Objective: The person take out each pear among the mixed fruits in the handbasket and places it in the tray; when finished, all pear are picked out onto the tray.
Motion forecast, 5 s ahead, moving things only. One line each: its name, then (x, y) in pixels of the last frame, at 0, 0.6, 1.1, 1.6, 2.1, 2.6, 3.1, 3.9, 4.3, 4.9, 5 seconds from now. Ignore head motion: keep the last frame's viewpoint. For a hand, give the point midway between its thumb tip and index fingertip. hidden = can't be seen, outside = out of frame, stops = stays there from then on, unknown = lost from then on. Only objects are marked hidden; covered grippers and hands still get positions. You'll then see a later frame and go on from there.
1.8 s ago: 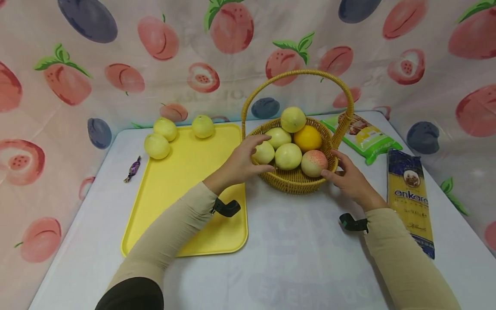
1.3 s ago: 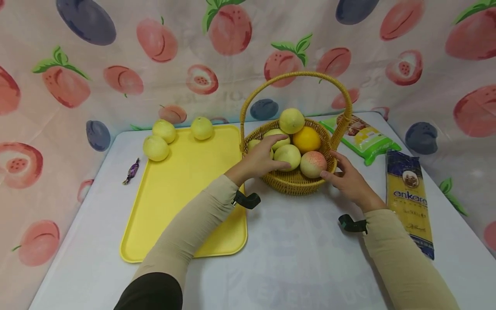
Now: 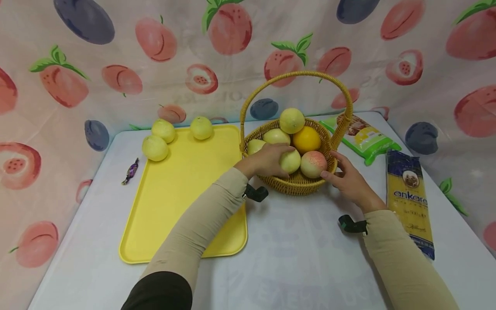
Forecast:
pale yellow-green pear: (288, 160) (290, 165) (290, 165) (289, 159) (276, 156) (258, 158) (261, 158) (256, 163) (232, 165) (206, 158) (204, 156)
left hand: (293, 162) (295, 165) (296, 162) (293, 155) (281, 151) (264, 155) (269, 149) (260, 159) (237, 162) (210, 154) (208, 153)

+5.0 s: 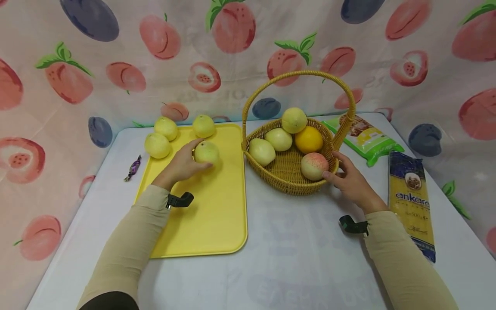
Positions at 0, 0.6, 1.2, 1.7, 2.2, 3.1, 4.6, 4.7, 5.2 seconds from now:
pale yellow-green pear: (206, 154) (201, 148) (202, 144) stops
left hand: (210, 151) (202, 146) (202, 141) (202, 140) (202, 142) (214, 149) (280, 140) (280, 139) (280, 136)

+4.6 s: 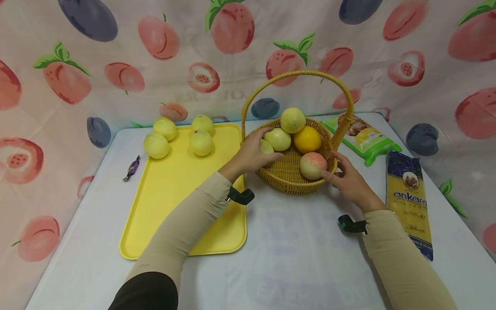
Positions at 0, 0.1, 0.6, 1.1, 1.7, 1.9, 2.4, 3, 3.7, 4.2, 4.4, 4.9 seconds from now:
pale yellow-green pear: (264, 150) (264, 150) (266, 154) (270, 158) (274, 161) (275, 161) (275, 161) (276, 158) (270, 155) (243, 160) (227, 159) (193, 165)
left hand: (279, 140) (279, 139) (279, 136) (281, 145) (284, 158) (285, 160) (286, 162) (287, 156) (277, 152) (249, 158) (232, 158) (197, 163)

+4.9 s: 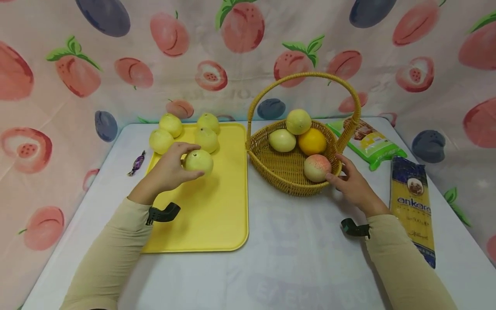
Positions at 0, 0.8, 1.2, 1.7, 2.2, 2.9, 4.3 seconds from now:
pale yellow-green pear: (198, 163) (163, 163) (159, 163) stops
left hand: (203, 160) (166, 158) (162, 158) (159, 157) (159, 155) (160, 146) (273, 150)

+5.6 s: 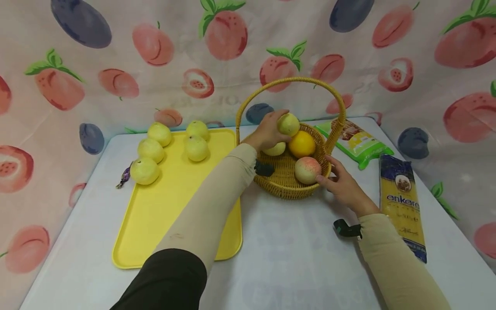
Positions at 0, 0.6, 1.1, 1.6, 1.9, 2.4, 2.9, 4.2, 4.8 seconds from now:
pale yellow-green pear: (288, 126) (290, 125) (292, 127) (294, 137) (287, 146) (263, 159) (229, 166) (193, 167) (194, 167)
left hand: (292, 124) (294, 124) (298, 125) (299, 137) (292, 145) (269, 160) (234, 167) (197, 162) (197, 159)

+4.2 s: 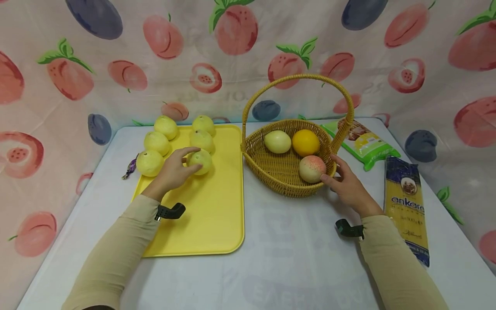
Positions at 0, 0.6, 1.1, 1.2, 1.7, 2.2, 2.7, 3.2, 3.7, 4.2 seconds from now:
left hand: (203, 157) (202, 153) (200, 144) (204, 143) (245, 151) (284, 147) (286, 138) (287, 140) (288, 145) (288, 147)

